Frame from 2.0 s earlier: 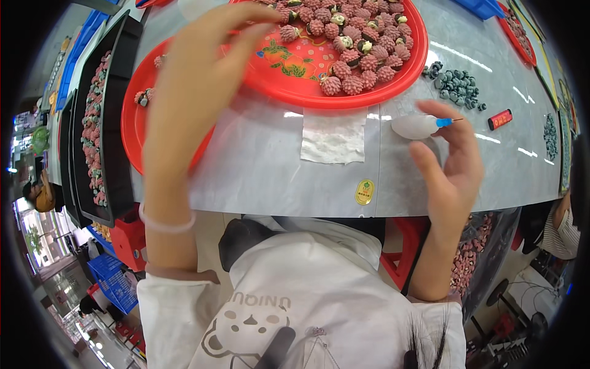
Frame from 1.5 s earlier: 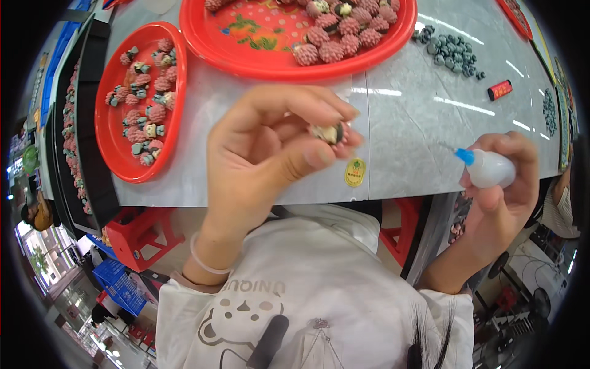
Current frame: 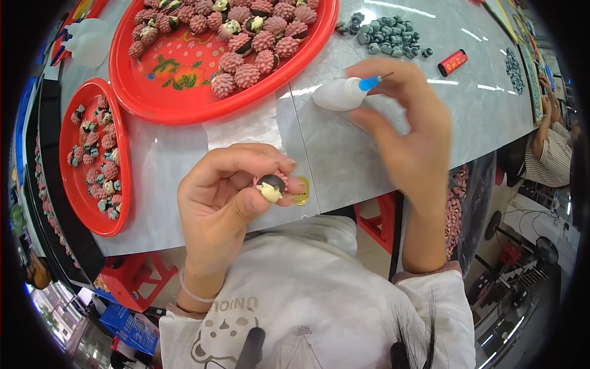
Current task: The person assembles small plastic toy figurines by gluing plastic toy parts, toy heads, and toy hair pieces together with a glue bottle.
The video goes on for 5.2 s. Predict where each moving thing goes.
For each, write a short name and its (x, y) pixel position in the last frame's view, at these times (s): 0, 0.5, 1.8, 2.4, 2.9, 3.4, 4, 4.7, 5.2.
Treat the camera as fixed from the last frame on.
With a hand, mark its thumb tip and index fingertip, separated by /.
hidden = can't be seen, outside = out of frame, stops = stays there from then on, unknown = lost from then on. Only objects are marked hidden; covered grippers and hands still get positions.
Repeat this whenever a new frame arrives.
glue bottle with blue needle tip: (341, 94) (343, 96) (343, 96) (343, 96) (343, 96) (343, 96) (432, 167) (414, 211) (360, 95)
pink-haired toy head: (270, 187) (272, 191) (293, 213) (77, 148) hidden hidden hidden hidden hidden
grey-blue toy body: (427, 53) (441, 85) (309, 215) (80, 132) hidden hidden hidden hidden hidden
pink-haired toy head: hidden hidden hidden hidden hidden (143, 52) (266, 183) (271, 185) (276, 186)
left hand: (261, 201)/(266, 162) (264, 201)/(271, 166) (293, 258)/(278, 186) (90, 167)/(80, 139) (84, 91)/(88, 68) (160, 68)/(160, 33) (257, 201)/(274, 156) (264, 203)/(277, 152) (268, 197)/(276, 160)
right hand: (377, 101)/(387, 71) (447, 89)/(448, 69) (313, 223)/(334, 216) (363, 209)/(362, 164) (432, 149)/(424, 136) (405, 115)/(412, 79) (453, 205)/(441, 114) (424, 249)/(456, 157) (364, 110)/(392, 74)

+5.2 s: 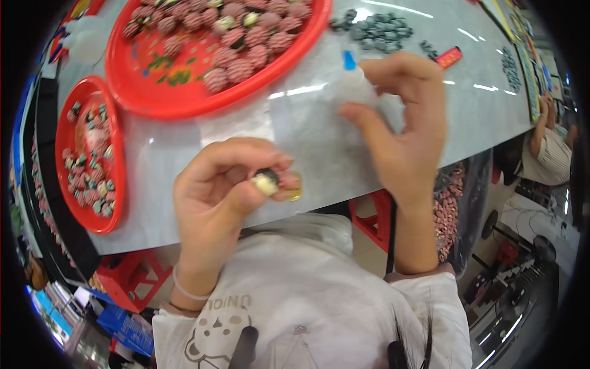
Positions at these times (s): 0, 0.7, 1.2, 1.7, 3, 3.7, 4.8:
pink-haired toy head: (265, 182) (265, 184) (266, 211) (285, 214) hidden hidden hidden
grey-blue toy body: hidden (454, 91) (390, 157) (317, 211) hidden hidden hidden
left hand: (257, 192)/(267, 155) (254, 195)/(267, 157) (257, 227)/(269, 170) (273, 237)/(276, 173) (130, 278)/(136, 271) (189, 247)/(203, 242) (210, 258)/(188, 226)
right hand: (357, 106)/(385, 68) (464, 97)/(461, 78) (406, 171)/(393, 128) (317, 238)/(341, 195) (388, 167)/(386, 138) (350, 179)/(345, 170) (242, 260)/(232, 260)

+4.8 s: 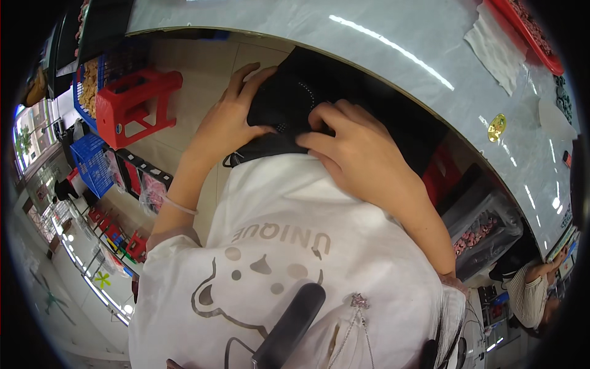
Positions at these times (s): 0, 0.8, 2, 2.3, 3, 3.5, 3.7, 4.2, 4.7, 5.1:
glue bottle with blue needle tip: (556, 120) (556, 120) (556, 120) (556, 120) (556, 120) (556, 120) (556, 120) (565, 152) hidden hidden
pink-haired toy head: hidden hidden hidden hidden hidden hidden (547, 96) (542, 117) (548, 109) (545, 109)
left hand: (266, 125)/(274, 72) (278, 113)/(281, 73) (258, 128)/(275, 82) (249, 152)/(262, 103) unknown
right hand: (326, 152)/(316, 143) (317, 146)/(311, 134) (345, 161)/(333, 140) (396, 200)/(397, 184) (383, 187)/(383, 190) (389, 188)/(394, 190) (441, 222)/(444, 211) (568, 162)/(564, 138) unknown

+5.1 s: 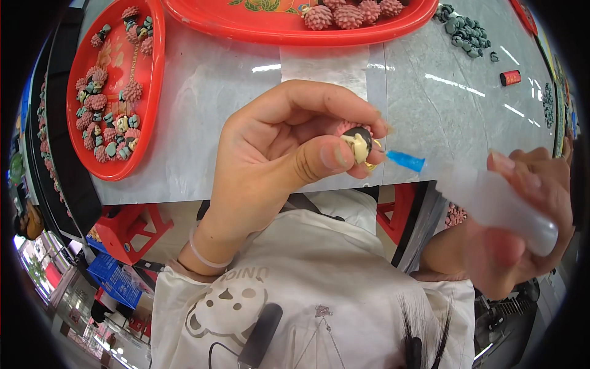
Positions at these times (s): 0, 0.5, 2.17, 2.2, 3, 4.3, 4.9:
glue bottle with blue needle tip: (498, 203) (496, 105) (445, 95) (445, 95) (445, 95) (498, 147) (511, 184)
pink-haired toy head: (356, 143) (356, 137) (391, 197) (390, 198) hidden hidden hidden
left hand: (352, 149)/(357, 102) (348, 144)/(356, 104) (397, 233)/(377, 148) (396, 234)/(376, 151) outside (373, 160)/(372, 114) (375, 147)/(371, 110)
right hand: (513, 233)/(520, 138) (492, 127)/(510, 98) (409, 226)/(449, 198) (407, 220)/(445, 199) (456, 107)/(473, 74) (526, 160)/(496, 104) (519, 227)/(537, 153)

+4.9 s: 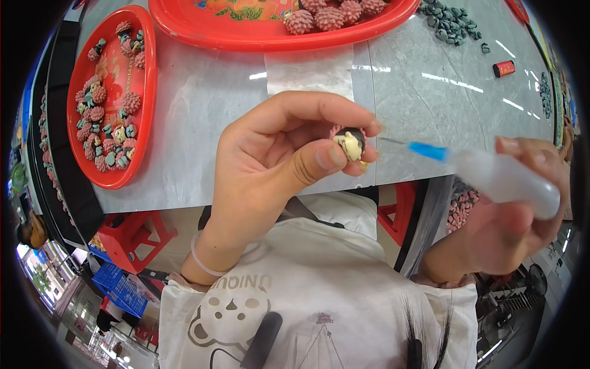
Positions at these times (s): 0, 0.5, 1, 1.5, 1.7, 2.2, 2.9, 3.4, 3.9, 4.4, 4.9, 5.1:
glue bottle with blue needle tip: (502, 179) (404, 71) (404, 71) (404, 71) (404, 71) (404, 71) (404, 71) (458, 87) (499, 147) (495, 159) (488, 172) (477, 217)
pink-haired toy head: (348, 143) (348, 151) (355, 154) (378, 178) (380, 184) (372, 188) hidden hidden hidden hidden hidden hidden
grey-blue toy body: hidden hidden (459, 42) (479, 149) (447, 177) (397, 190) hidden hidden hidden hidden hidden hidden
pink-haired toy head: hidden hidden hidden hidden hidden hidden hidden (256, 8) (357, 152) (358, 150) (347, 152) (347, 157)
left hand: (351, 149)/(351, 113) (350, 157)/(347, 123) (348, 161)/(362, 126) (377, 187)/(370, 133) (381, 200)/(370, 137) (373, 218)/(360, 149) (101, 72)/(109, 34) (285, 8)/(274, 11) (353, 156)/(347, 129) (351, 168)/(345, 123) (348, 164)/(350, 116) (351, 170)/(349, 120)
right hand: (514, 225)/(531, 144) (449, 82)/(461, 58) (471, 56)/(472, 43) (494, 164)/(489, 121) (463, 199)/(466, 144) (406, 186)/(430, 194) (484, 137)/(491, 110) (466, 99)/(459, 62) (527, 181)/(501, 109) (523, 182)/(499, 119) (494, 219)/(497, 135) (474, 270)/(520, 186)

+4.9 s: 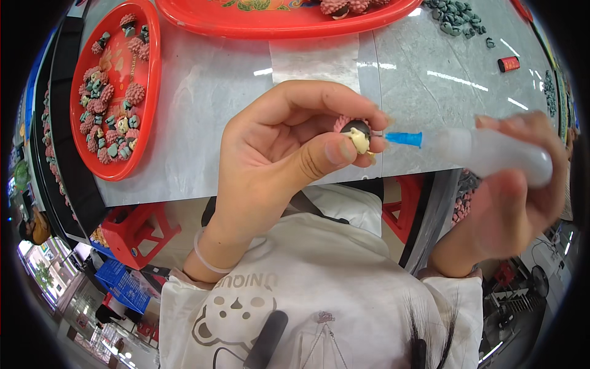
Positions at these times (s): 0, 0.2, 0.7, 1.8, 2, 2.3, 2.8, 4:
glue bottle with blue needle tip: (498, 155) (491, 196) (495, 93) (423, 50) (423, 50) (423, 50) (423, 50) (400, 70)
pink-haired toy head: (355, 135) (355, 140) (357, 141) (376, 158) (390, 168) (390, 176) (355, 148) hidden
grey-blue toy body: hidden hidden hidden (481, 151) (458, 171) (416, 177) (378, 158) hidden
left hand: (356, 144)/(357, 100) (360, 151)/(356, 105) (355, 146)/(356, 109) (383, 167)/(369, 118) (395, 184)/(378, 123) (398, 203)/(379, 130) (386, 196)/(365, 116) (342, 91)/(344, 56)
right hand: (506, 205)/(504, 122) (487, 258)/(530, 171) (497, 118)/(507, 85) (495, 157)/(477, 122) (470, 190)/(467, 135) (414, 194)/(447, 181) (385, 183)/(406, 164) (419, 85)/(424, 54)

